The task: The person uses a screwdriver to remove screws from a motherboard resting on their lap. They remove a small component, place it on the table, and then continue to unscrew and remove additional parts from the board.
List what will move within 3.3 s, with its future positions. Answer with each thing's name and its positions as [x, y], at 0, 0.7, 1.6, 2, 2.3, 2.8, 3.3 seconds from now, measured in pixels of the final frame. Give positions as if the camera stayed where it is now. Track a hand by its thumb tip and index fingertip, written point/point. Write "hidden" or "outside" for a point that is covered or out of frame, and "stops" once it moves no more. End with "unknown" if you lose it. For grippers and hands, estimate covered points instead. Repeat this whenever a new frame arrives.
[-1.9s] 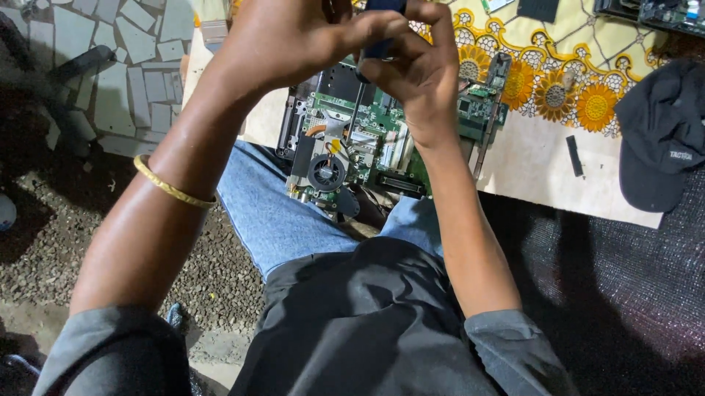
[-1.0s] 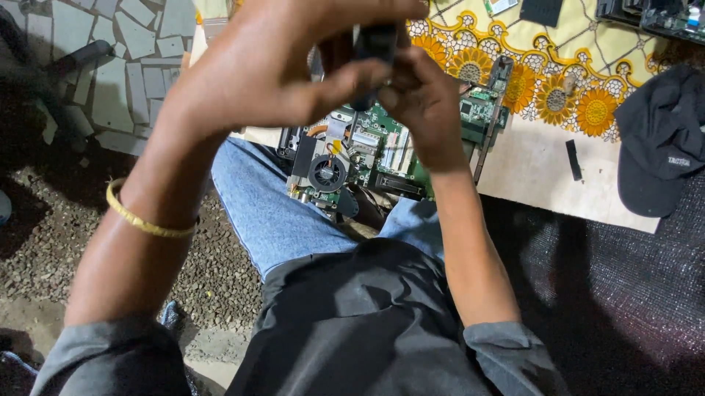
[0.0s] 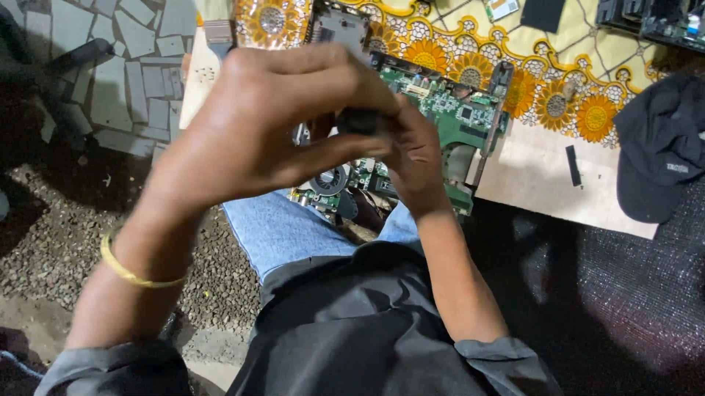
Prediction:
dark blue-handled screwdriver: [359, 123] [361, 110] [391, 64] [389, 51] [378, 44] [366, 88] hidden
left hand: [391, 148]/[388, 107] [398, 151]/[390, 81] [419, 90]/[382, 54] [412, 68]/[404, 19] [397, 56]/[379, 18] [397, 114]/[360, 53] [382, 71]/[412, 54]
right hand: [372, 145]/[361, 109] [376, 136]/[360, 109] [377, 102]/[377, 110] [370, 88]/[372, 88] [360, 80]/[363, 82] [350, 104]/[374, 74] [352, 101]/[388, 83]

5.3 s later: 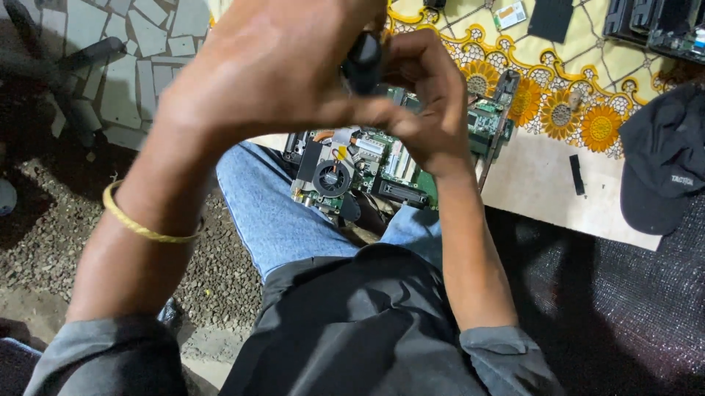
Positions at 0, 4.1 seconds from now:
dark blue-handled screwdriver: [362, 64] [323, 45]
left hand: [404, 116]/[369, 30] [281, 61]/outside
right hand: [365, 111]/[386, 55] [307, 78]/[313, 40]

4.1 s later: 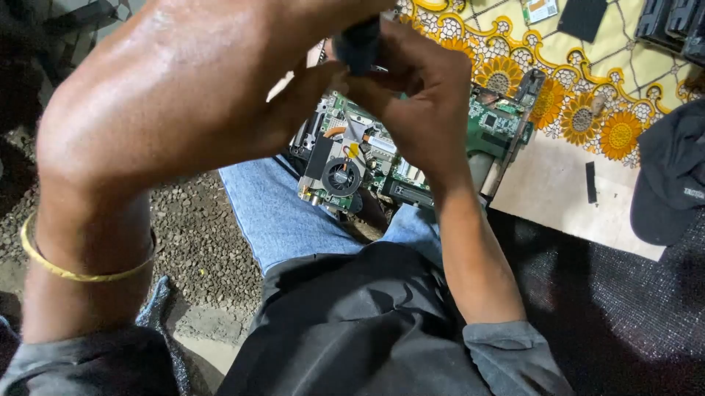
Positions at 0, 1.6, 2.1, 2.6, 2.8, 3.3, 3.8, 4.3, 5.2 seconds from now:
dark blue-handled screwdriver: [357, 46] [357, 28] [351, 31] [369, 13] [382, 29] [354, 20] [352, 40] [342, 127] [349, 173]
left hand: [311, 65]/outside [433, 44]/outside [417, 77]/[385, 42] [384, 30]/outside [372, 26]/[312, 43] [364, 36]/outside [366, 54]/outside [360, 130]/[368, 91] [356, 166]/[368, 134]
right hand: [331, 78]/[343, 37] [361, 79]/[344, 38] [363, 71]/[350, 36] [369, 55]/[352, 60] [405, 37]/[357, 49] [391, 44]/[340, 66] [392, 58]/[342, 36] [372, 100]/[344, 88] [370, 103]/[306, 143]

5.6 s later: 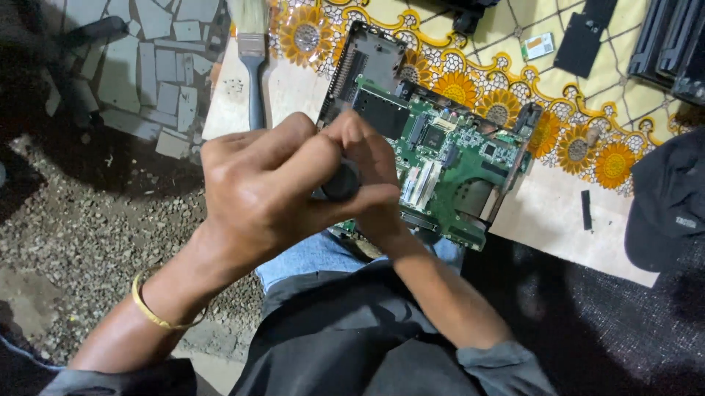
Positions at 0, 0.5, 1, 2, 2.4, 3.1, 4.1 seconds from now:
dark blue-handled screwdriver: [339, 183] [352, 155] [304, 157] [295, 178] [114, 198] [250, 223] [245, 236]
green laptop motherboard with fan: [410, 167] [410, 167] [410, 167] [411, 177] [407, 176] [405, 164] [393, 167]
black laptop bottom case: [416, 141] [416, 141] [416, 141] [416, 141] [416, 141] [404, 141] [391, 144]
left hand: [400, 190]/[320, 171] [364, 164]/[358, 117] [340, 147]/[348, 114] [308, 189]/[303, 170] [89, 140]/[109, 169] [273, 183]/[282, 177] [262, 197]/[266, 189]
right hand: [347, 130]/[336, 163] [332, 160]/[360, 87] [412, 244]/[391, 237] [434, 233]/[425, 225] [431, 237]/[428, 233] [416, 223]/[379, 225] [431, 235]/[426, 238]

